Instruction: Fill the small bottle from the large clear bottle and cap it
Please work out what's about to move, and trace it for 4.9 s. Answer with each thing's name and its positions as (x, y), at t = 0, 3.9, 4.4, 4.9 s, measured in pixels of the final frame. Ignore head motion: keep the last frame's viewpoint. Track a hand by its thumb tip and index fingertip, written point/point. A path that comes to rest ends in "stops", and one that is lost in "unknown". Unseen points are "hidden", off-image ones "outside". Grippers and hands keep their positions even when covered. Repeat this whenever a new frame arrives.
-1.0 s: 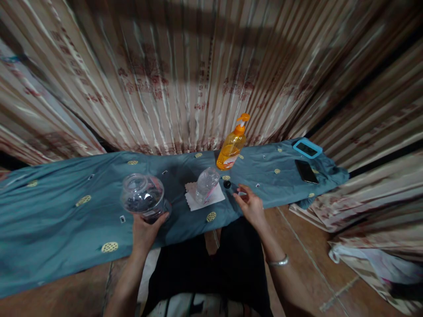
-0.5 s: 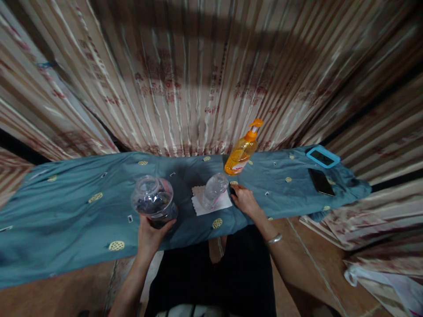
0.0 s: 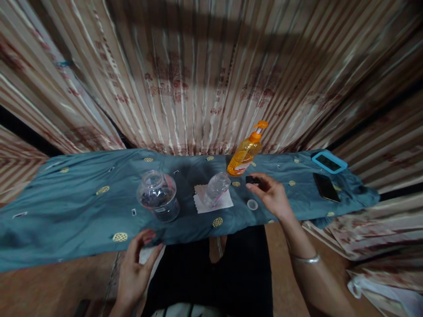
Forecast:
large clear plastic bottle: (159, 196) (159, 196) (159, 196) (170, 197)
small black cap: (251, 180) (223, 176) stops
white bottle cap: (252, 204) (252, 204) (229, 197) (198, 188)
left hand: (163, 241)/(153, 230) (210, 221)/(201, 197) (170, 220)/(138, 200) (175, 213)/(160, 197)

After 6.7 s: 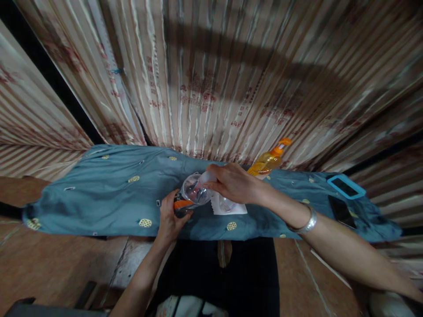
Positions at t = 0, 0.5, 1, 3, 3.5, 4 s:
large clear plastic bottle: (191, 194) (178, 173) (177, 173) (181, 171) stops
small clear bottle with pink label: (227, 203) (227, 203) (227, 203) (238, 189) hidden hidden
white bottle cap: (207, 179) (176, 151) stops
white paper tissue: (229, 207) (229, 207) (229, 207) (224, 175) (238, 198) (240, 191)
left hand: (188, 209)/(179, 192) (186, 187)/(172, 178) (186, 189)/(165, 175) (233, 204)/(227, 193) unknown
right hand: (202, 183)/(209, 182) (251, 181)/(252, 163) (253, 215)/(254, 211) (228, 180)/(228, 179) (215, 211)/(229, 195) (239, 187)/(248, 177)

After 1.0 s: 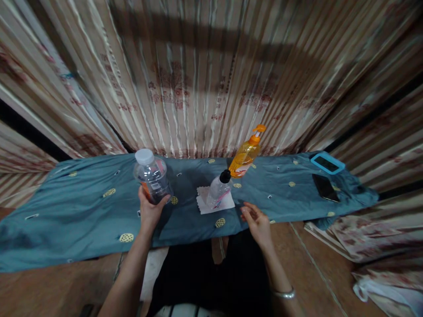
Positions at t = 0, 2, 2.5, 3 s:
white paper tissue: (215, 202) (205, 173) (222, 194) (223, 188)
left hand: (169, 194)/(145, 183) (219, 200)/(213, 190) unknown
right hand: (241, 208)/(242, 204) (208, 178)/(210, 176) (198, 213)/(211, 194) (220, 184)/(228, 172)

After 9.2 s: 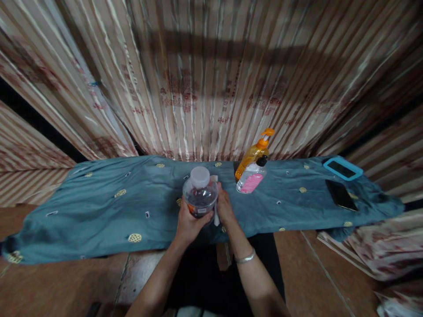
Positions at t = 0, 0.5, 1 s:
large clear plastic bottle: (200, 196) (175, 191) (150, 187)
white bottle cap: (200, 176) (172, 171) (144, 165)

